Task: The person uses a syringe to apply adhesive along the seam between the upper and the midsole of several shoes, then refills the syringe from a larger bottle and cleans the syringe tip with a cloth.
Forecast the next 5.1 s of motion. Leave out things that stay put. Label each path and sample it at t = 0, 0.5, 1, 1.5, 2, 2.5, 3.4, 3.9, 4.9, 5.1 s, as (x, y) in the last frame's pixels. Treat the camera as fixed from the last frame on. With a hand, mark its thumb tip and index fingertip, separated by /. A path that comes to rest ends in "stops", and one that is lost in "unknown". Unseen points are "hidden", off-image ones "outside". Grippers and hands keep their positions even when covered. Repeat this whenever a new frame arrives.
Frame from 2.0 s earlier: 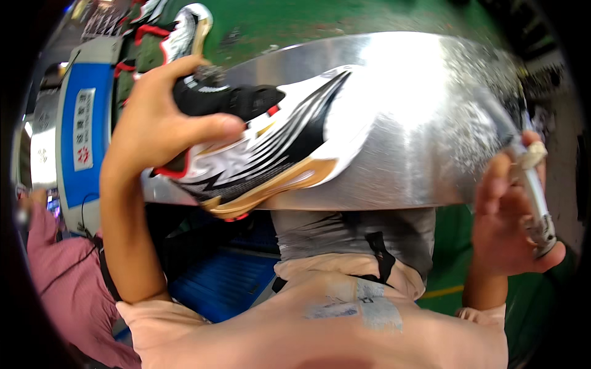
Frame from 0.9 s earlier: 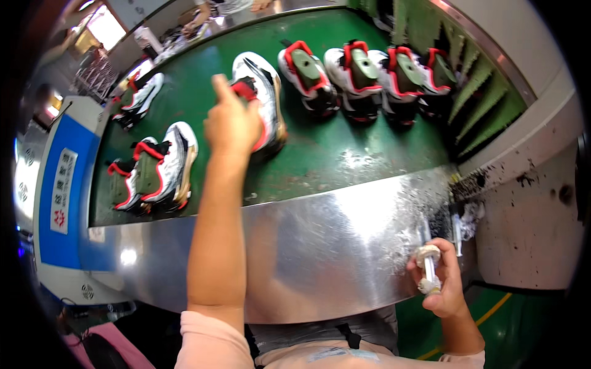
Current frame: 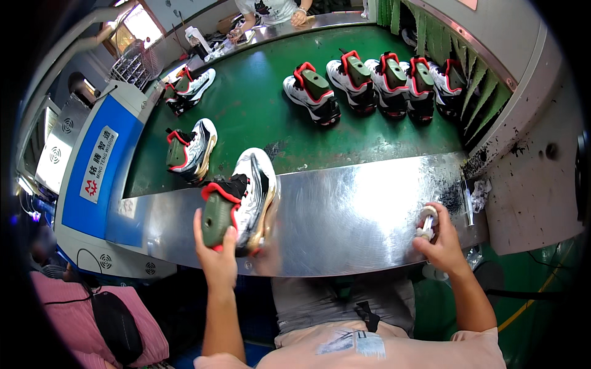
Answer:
glue syringe: (428, 221) (454, 197) (427, 159) (320, 182) (367, 184) (385, 200) (394, 240) (372, 261) (327, 260) (323, 256)
white, black and gold sneaker: (242, 201) (276, 224) (338, 252) (394, 236) (428, 222) (394, 243) (326, 259) (280, 257) (312, 268) (313, 264)
left hand: (235, 231)/(220, 207) (316, 274)/(334, 252) (371, 316)/(383, 308) (442, 308)/(448, 284) (492, 298)/(490, 266) (454, 337)/(457, 300) (355, 333)/(369, 322) (281, 315)/(291, 313) (313, 328)/(326, 317) (310, 326)/(324, 312)
right hand: (414, 242)/(427, 205) (454, 208)/(451, 180) (518, 69)/(408, 135) (345, 18)/(296, 171) (306, 150)/(382, 167) (310, 166)/(414, 180) (495, 181)/(391, 222) (542, 214)/(351, 241) (296, 254)/(358, 250) (291, 247)/(356, 246)

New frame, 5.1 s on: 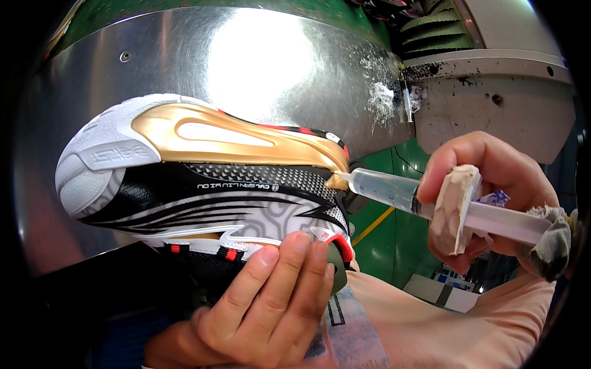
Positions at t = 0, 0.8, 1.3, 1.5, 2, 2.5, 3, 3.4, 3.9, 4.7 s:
glue syringe: (434, 205) (446, 213) (470, 204) (461, 193) (416, 186) (406, 183) (411, 166) (415, 182) (330, 43) (476, 212)
white, black and gold sneaker: (211, 187) (211, 169) (238, 156) (235, 157) (228, 168) (251, 169) (275, 157) (229, 177) (264, 215) (295, 235)
left hand: (312, 292)/(314, 265) (333, 293)/(336, 273) (373, 257)/(376, 242) (359, 255)/(372, 241) (342, 259)/(359, 241) (342, 234)/(402, 143) (360, 87)/outside (341, 43)/outside (280, 277)/(290, 281) (324, 332)/(326, 343)
right hand: (472, 216)/(425, 177) (453, 218)/(451, 183) (505, 204)/(471, 192) (547, 223)/(458, 176) (495, 201)/(418, 179) (470, 182)/(365, 168) (459, 165)/(357, 145) (474, 188)/(357, 168) outside/(283, 28) (538, 209)/(452, 194)

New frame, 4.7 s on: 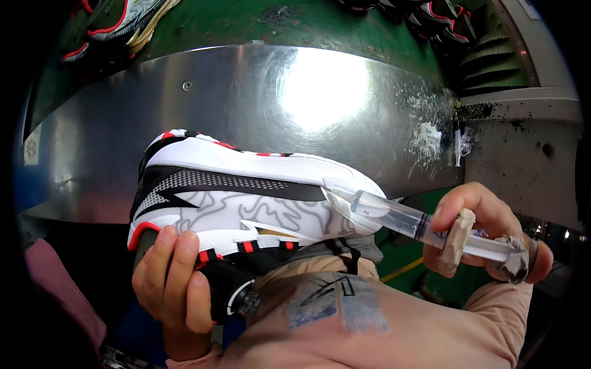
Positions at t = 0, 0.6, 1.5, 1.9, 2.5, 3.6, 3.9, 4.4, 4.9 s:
glue syringe: (429, 230) (400, 206) (361, 156) (357, 132) (315, 154) (396, 210) (404, 207) (453, 270) (373, 260)
white, black and gold sneaker: (249, 208) (222, 178) (276, 76) outside outside stops
white, black and gold sneaker: (127, 24) (127, 24) (127, 24) (127, 24) (127, 24) (127, 24) (218, 236) (321, 277) (350, 248)
left hand: (213, 276)/(198, 271) (157, 202)/(122, 172) (131, 138)/(108, 88) outside (142, 68)/(117, 61) (183, 266)/(127, 163) (227, 297)/(241, 286) (369, 314)/(372, 315) (422, 319)/(429, 304)
right hand: (542, 233)/(417, 210) (501, 228)/(386, 189) (450, 213)/(339, 135) (347, 150)/(336, 107) (304, 170)/(305, 137) (382, 228)/(393, 183) (396, 230)/(396, 179) unknown

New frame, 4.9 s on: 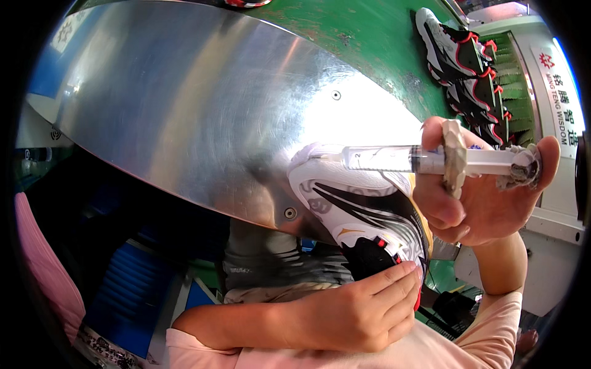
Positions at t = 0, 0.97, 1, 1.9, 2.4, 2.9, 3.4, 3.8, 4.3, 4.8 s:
glue syringe: (429, 161) (441, 205) (439, 205) (385, 249) (399, 263) (399, 279) (421, 306) (414, 308) (417, 291) (391, 262)
white, black and gold sneaker: (362, 210) (331, 191) (329, 188) (258, 188) (266, 176) (275, 169) (315, 199) (324, 195) (333, 194) (288, 183)
left hand: (394, 313)/(405, 296) (382, 317)/(398, 298) (377, 317)/(395, 297) (240, 265)/(249, 269) (239, 259)/(251, 265) (260, 272)/(270, 274) (303, 302)/(310, 302) (312, 309)/(317, 308) (292, 293)/(310, 293) (309, 267)/(299, 211)
right hand: (563, 127)/(418, 131) (492, 216)/(435, 181) (487, 218)/(433, 182) (490, 289)/(388, 231) (497, 283)/(386, 246) (420, 284)/(401, 262) (488, 304)/(422, 288) (484, 331)/(426, 290) (484, 339)/(414, 281) (464, 296)/(375, 243)

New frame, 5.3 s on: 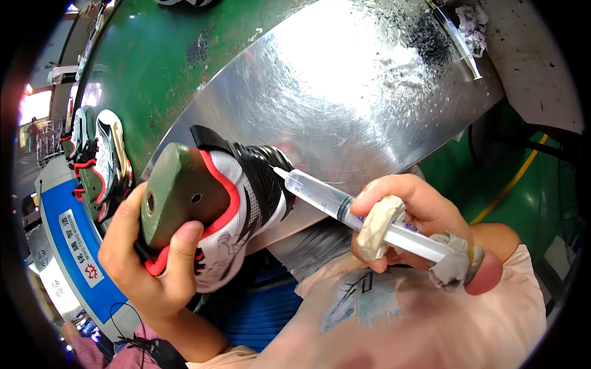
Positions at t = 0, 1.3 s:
glue syringe: (365, 218) (313, 69)
white, black and gold sneaker: (222, 205) (278, 238)
left hand: (193, 225)/(153, 186) (248, 208)/(227, 192)
right hand: (436, 254)/(341, 188) outside/(283, 68)

